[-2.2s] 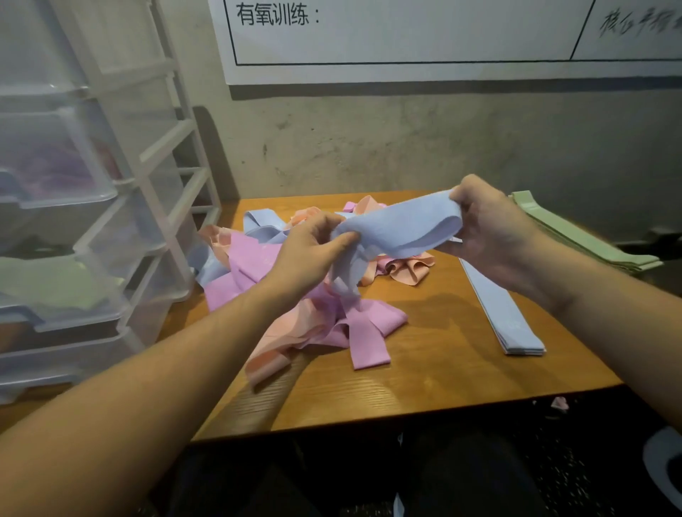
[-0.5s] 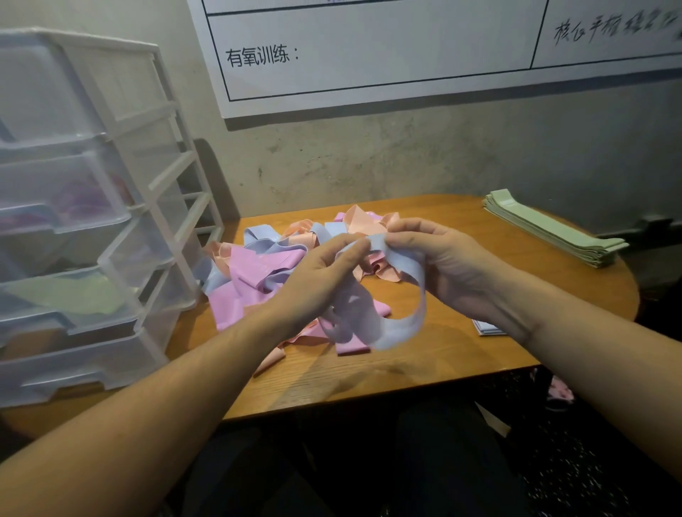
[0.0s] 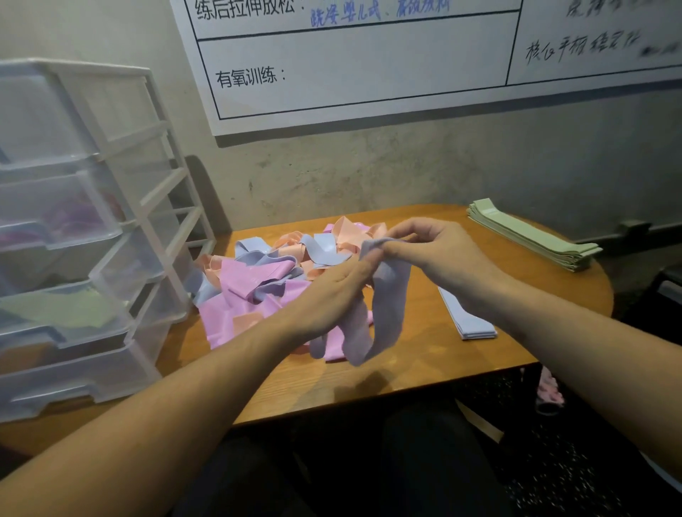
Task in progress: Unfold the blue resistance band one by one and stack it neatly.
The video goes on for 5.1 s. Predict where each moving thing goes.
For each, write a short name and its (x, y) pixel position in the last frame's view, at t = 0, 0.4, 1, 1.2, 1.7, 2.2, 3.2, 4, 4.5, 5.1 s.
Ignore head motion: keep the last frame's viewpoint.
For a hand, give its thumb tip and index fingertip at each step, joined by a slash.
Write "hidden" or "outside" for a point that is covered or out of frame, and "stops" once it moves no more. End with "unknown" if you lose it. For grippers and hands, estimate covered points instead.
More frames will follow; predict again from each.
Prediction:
blue resistance band: (382, 298) (412, 262) (415, 268) (410, 273) (401, 243) (417, 250) (455, 270) (453, 293) (451, 296) (446, 296)
left hand: (380, 249)/(394, 263) (413, 288)/(413, 294) (413, 238)/(422, 225) (401, 233)/(409, 214) (390, 219)/(401, 210) (395, 229)/(392, 207) (420, 240)/(409, 227) (433, 241)/(436, 233) (439, 240)/(439, 236) (417, 239)/(427, 241)
right hand: (377, 246)/(381, 246) (403, 199)/(416, 205) (413, 175)/(419, 191) (420, 189)/(418, 205) (412, 269)/(405, 259) (449, 274)/(454, 288) (498, 290)/(485, 288) (475, 321)/(475, 319) (485, 324)/(476, 320) (486, 326)/(474, 321)

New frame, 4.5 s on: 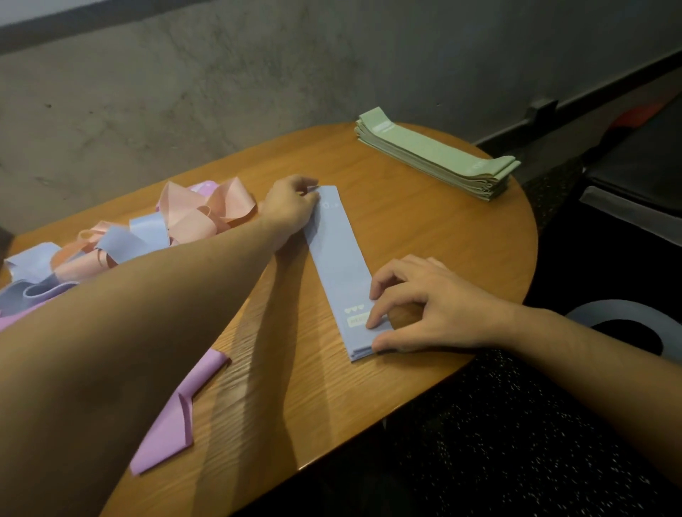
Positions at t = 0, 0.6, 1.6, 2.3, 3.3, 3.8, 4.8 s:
blue resistance band: (343, 270) (337, 271) (322, 241) stops
blue resistance band: (135, 239) (135, 239) (135, 239) (135, 239) (95, 264) (98, 322) (164, 339)
left hand: (316, 188)/(318, 180) (285, 193)/(300, 192) (160, 290)/(168, 277) (95, 329)/(93, 308) (106, 325)/(79, 279) (107, 340)/(114, 312) (65, 367)/(68, 303)
right hand: (372, 344)/(366, 328) (376, 346)/(363, 326) (252, 293)/(240, 294) (112, 270)/(103, 270) (117, 295)/(122, 293) (90, 345)/(104, 338) (121, 288)/(141, 301)

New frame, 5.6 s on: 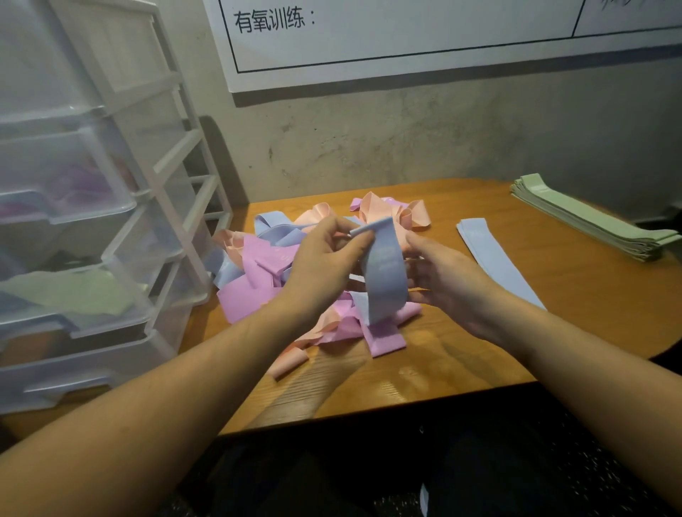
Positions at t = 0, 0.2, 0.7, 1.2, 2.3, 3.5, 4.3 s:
blue resistance band: (384, 269) (382, 248) (427, 258) (455, 267) (535, 249) (510, 277) (462, 228)
left hand: (368, 233)/(362, 236) (358, 209)/(358, 214) (375, 205)/(373, 212) (422, 232)/(430, 214) (479, 199)/(477, 199) (470, 222)/(459, 215) (517, 272)/(503, 266)
right hand: (402, 233)/(380, 253) (386, 259)/(377, 254) (421, 224)/(417, 235) (448, 256)/(447, 256) (581, 280)/(568, 282) (534, 308)/(530, 299) (535, 278)/(528, 268)

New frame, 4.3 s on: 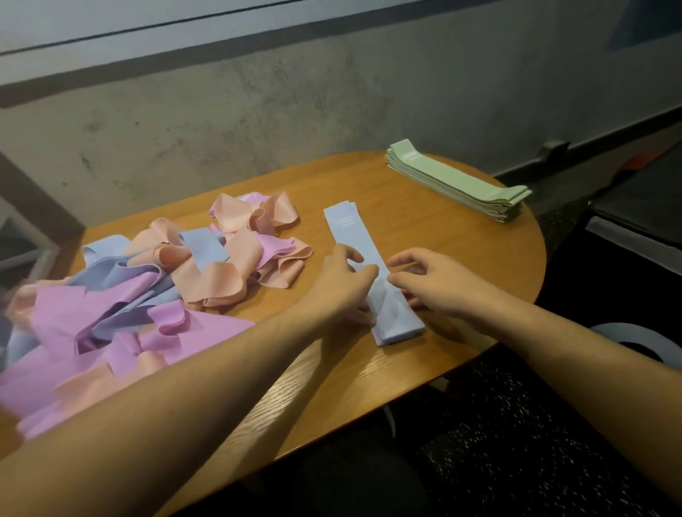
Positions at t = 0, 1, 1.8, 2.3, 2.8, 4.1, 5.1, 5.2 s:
blue resistance band: (110, 274) (110, 274) (110, 274) (108, 277) (90, 278) (228, 304) (245, 312) (243, 307)
left hand: (374, 266)/(362, 261) (174, 292)/(179, 280) (123, 297)/(111, 285) (116, 305)/(108, 296) (111, 305)/(77, 294) (137, 291)/(151, 294) (216, 299)/(203, 244) (210, 294)/(198, 241)
right hand: (388, 273)/(383, 261) (269, 255)/(260, 254) (142, 262)/(131, 261) (119, 257)/(121, 275) (124, 280)/(131, 278) (226, 277)/(227, 277) (271, 319)/(248, 310) (268, 310)/(260, 320)

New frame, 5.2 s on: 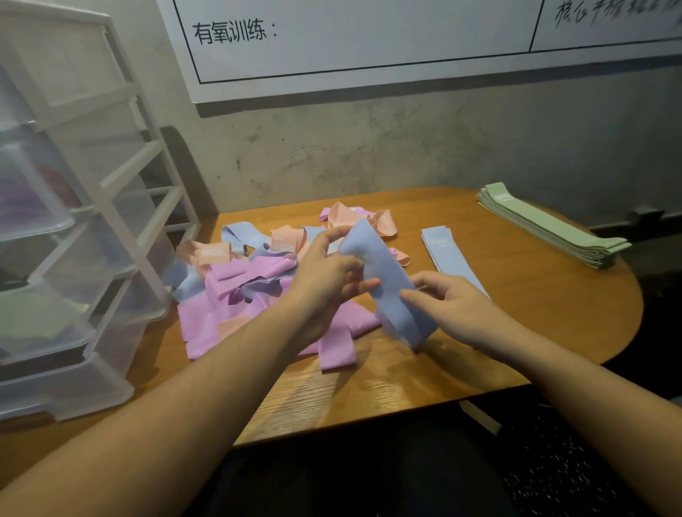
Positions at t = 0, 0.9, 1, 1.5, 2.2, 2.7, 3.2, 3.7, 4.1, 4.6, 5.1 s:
blue resistance band: (388, 284) (409, 245) (420, 252) (461, 261) (472, 279) (469, 284) (466, 289) (435, 250) stops
left hand: (360, 271)/(356, 230) (367, 183)/(368, 172) (371, 184)/(372, 174) (410, 202)/(406, 197) (433, 219)/(432, 215) (434, 231)/(430, 218) (426, 235)/(422, 220) (433, 227)/(436, 220) (346, 263)/(353, 259) (252, 292)/(257, 280) (219, 299)/(209, 291)
right hand: (401, 292)/(394, 298) (425, 268)/(416, 277) (431, 266)/(423, 275) (487, 290)/(483, 267) (487, 300)/(478, 288) (490, 314)/(485, 303) (486, 316)/(472, 283) (483, 283)/(473, 271) (407, 274)/(396, 269) (315, 264)/(304, 259) (220, 286)/(208, 281)

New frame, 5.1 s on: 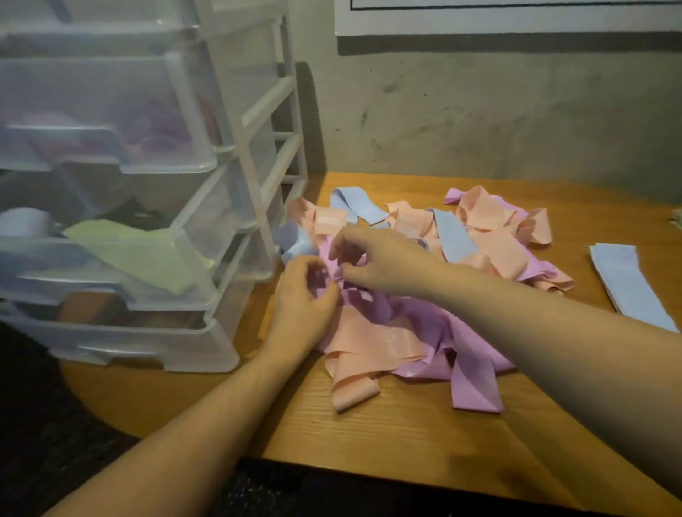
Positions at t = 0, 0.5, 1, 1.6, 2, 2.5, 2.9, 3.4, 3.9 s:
blue resistance band: (391, 273) (383, 269) (391, 282) (430, 299) (437, 306) (522, 298) (558, 287) (586, 321) (679, 337)
left hand: (335, 279)/(326, 267) (358, 293)/(367, 261) (371, 301)/(369, 262) (378, 304)/(381, 279) (427, 312)/(429, 263) (435, 305)/(439, 275) (412, 293)/(443, 264) (508, 304)/(480, 295) (572, 323)/(569, 331)
right hand: (344, 268)/(332, 258) (395, 287)/(388, 264) (414, 276)/(402, 271) (438, 261)/(443, 266) (444, 332)/(458, 274) (547, 282)/(534, 296) (599, 264)/(579, 259) (620, 280)/(602, 279) outside

